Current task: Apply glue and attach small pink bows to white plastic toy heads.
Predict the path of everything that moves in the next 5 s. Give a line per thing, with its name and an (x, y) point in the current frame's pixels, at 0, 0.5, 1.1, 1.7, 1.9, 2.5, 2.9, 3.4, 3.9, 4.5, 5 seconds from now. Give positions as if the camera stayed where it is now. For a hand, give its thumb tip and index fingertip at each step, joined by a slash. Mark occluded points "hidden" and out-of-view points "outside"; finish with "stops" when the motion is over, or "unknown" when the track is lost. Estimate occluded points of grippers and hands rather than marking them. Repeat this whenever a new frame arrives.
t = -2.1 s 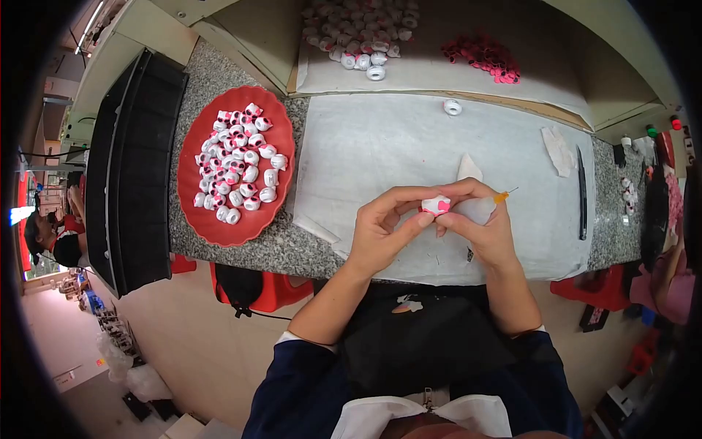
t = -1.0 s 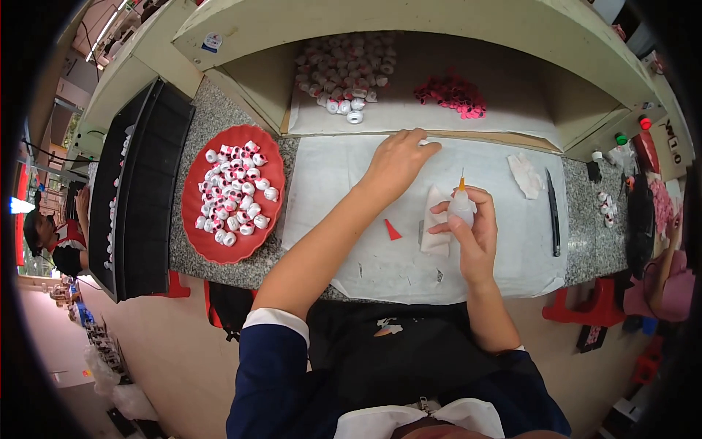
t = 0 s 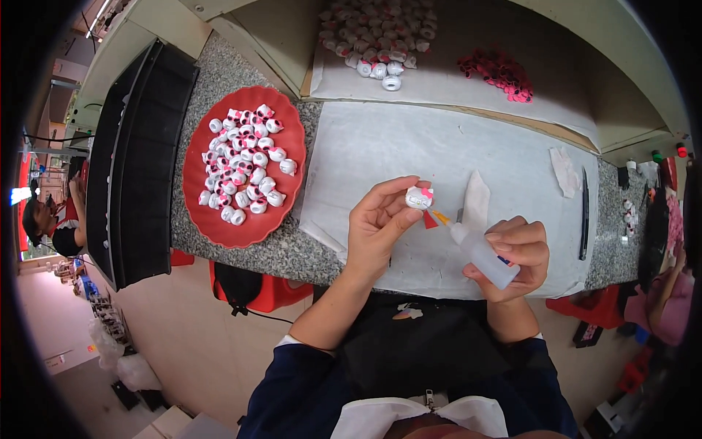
clear glue bottle with orange nozzle: (485, 256) (481, 260) (483, 260) (481, 263) (476, 263) (527, 214) (476, 70) (523, 151) (483, 220) (470, 230) (477, 229)
white plastic toy head: (419, 198) (421, 200) (424, 203) (425, 205) (425, 207) (405, 198) (406, 195) (415, 197) (432, 212) (435, 220) (442, 221)
small pink bow-shaped glasses: hidden hidden hidden hidden hidden hidden hidden (479, 149) (432, 221) (434, 229) (441, 229)
right hand: (452, 269)/(498, 250) (453, 272)/(495, 257) (454, 273)/(497, 258) (452, 274)/(495, 259) (443, 274)/(486, 258) (508, 224)/(537, 207) (473, 81)/(482, 69) (492, 154)/(496, 150) (446, 226)/(452, 220) (433, 241)/(439, 206) (443, 233)/(446, 208)

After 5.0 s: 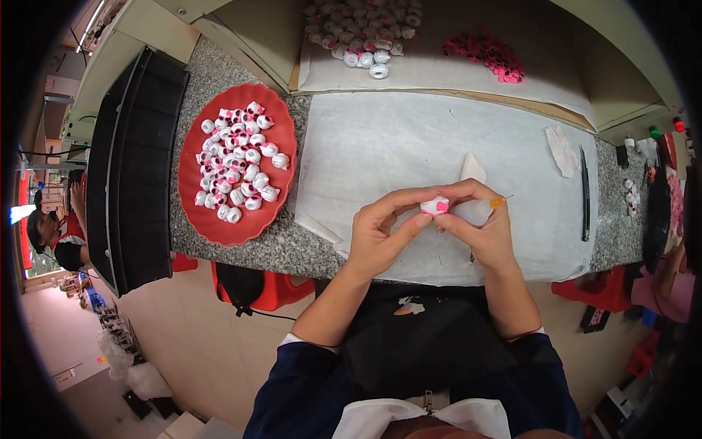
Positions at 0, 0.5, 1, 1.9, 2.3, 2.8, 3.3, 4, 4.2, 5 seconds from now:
clear glue bottle with orange nozzle: (473, 212) (479, 216) (474, 217) (471, 218) (471, 211) (494, 33) (519, 55) (512, 187) (521, 182) (478, 242)
white plastic toy head: (435, 205) (442, 218) (433, 223) (431, 223) (419, 214) hidden hidden hidden hidden hidden
white plastic toy head: (378, 71) (378, 71) (378, 71) (378, 71) (378, 71) (378, 71) (379, 56) (410, 144) (414, 174) (414, 186)
small pink bow-shaped glasses: (435, 214) (435, 223) (434, 232) (429, 232) hidden hidden hidden hidden hidden hidden
left hand: (427, 218)/(429, 194) (436, 235)/(437, 214) (430, 241)/(433, 219) (429, 243)/(428, 217) (418, 230)/(416, 209) (251, 199)/(230, 179) (393, 92)/(394, 65) (416, 158)/(414, 136) (418, 188)/(413, 165) (418, 205)/(405, 167)
right hand: (438, 218)/(439, 193) (444, 231)/(445, 206) (438, 232)/(439, 205) (435, 242)/(434, 212) (438, 229)/(435, 196) (485, 35)/(478, 17) (506, 58)/(498, 37) (503, 202)/(508, 176) (504, 197)/(518, 171) (442, 260)/(488, 232)

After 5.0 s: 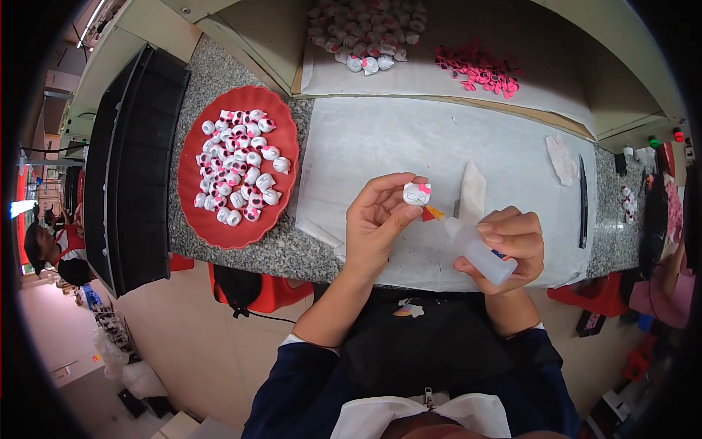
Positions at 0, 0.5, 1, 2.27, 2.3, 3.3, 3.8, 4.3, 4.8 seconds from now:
clear glue bottle with orange nozzle: (480, 251) (484, 253) (483, 257) (518, 134) (514, 125) (493, 210) (482, 212) (472, 217) (477, 219)
white plastic toy head: (417, 193) (419, 195) (421, 196) (405, 190) (405, 189) (418, 193) (428, 202) (432, 215) (439, 212)
small pink bow-shaped glasses: hidden hidden hidden hidden hidden (442, 211) (429, 212) (433, 225) (437, 222)
right hand: (444, 267)/(490, 242) (450, 264)/(492, 246) (447, 266)/(489, 251) (509, 148)/(520, 127) (505, 134)/(512, 113) (452, 218)/(463, 208) (444, 216)/(451, 212) (434, 232)/(441, 205) (444, 228)/(446, 204)

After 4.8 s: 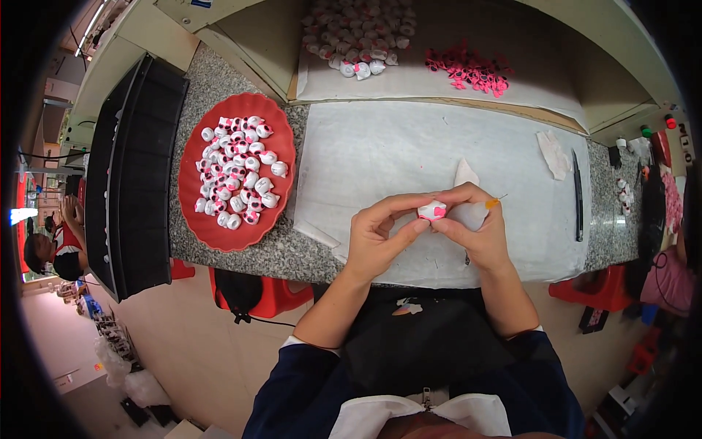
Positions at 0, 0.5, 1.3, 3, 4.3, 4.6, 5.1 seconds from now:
clear glue bottle with orange nozzle: (469, 214) (472, 220) (467, 195) (471, 241) (467, 242) (473, 239) (497, 104)
left hand: (423, 224)/(427, 198) (429, 234)/(428, 212) (380, 66)/(375, 48) (412, 207)/(402, 172) (417, 212)/(414, 181) (416, 207)/(413, 179) (404, 203)/(391, 173)
right hand: (437, 224)/(438, 201) (438, 234)/(442, 213) (460, 204)/(462, 178) (440, 256)/(480, 233) (436, 256)/(476, 233) (445, 251)/(481, 231) (486, 112)/(489, 95)

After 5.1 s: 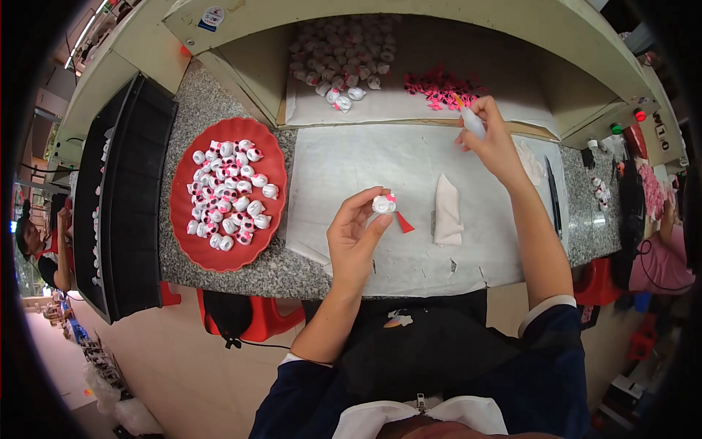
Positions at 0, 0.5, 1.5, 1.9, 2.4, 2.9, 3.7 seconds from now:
clear glue bottle with orange nozzle: (473, 122) (445, 100) (454, 214) (449, 214) (446, 223) (449, 222) (452, 218)
white plastic toy head: (384, 203) (387, 204) (402, 213) (408, 217) (415, 227) (418, 223) hidden
left hand: (392, 218)/(378, 190) (393, 219)/(383, 190) (401, 226)/(400, 204) (408, 231)/(404, 208) (407, 235)/(409, 215) (411, 234)/(413, 210) (361, 226)/(357, 213)
right hand: (462, 130)/(465, 114) (442, 107)/(443, 93) (426, 224)/(429, 218) (421, 226)/(427, 216) (416, 239)/(419, 218) (424, 234)/(421, 215) (426, 231)/(421, 191)

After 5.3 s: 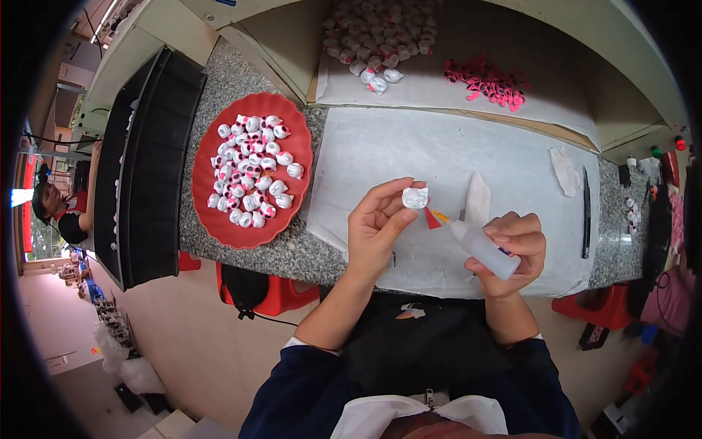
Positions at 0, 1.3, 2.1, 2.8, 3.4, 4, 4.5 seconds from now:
clear glue bottle with orange nozzle: (485, 249) (483, 258) (483, 255) (484, 254) (489, 101) (525, 195) (483, 222)
white plastic toy head: (415, 198) hidden (422, 203) (424, 203) (414, 195) (414, 203) (427, 207)
small pink bow-shaped glasses: hidden hidden hidden hidden (475, 99) (491, 176) (436, 224)
right hand: (455, 264)/(500, 242) (457, 267)/(496, 250) (454, 268)/(494, 250) (456, 262)/(494, 244) (488, 112)/(488, 91) (495, 189)/(503, 180) (449, 230)/(455, 223)

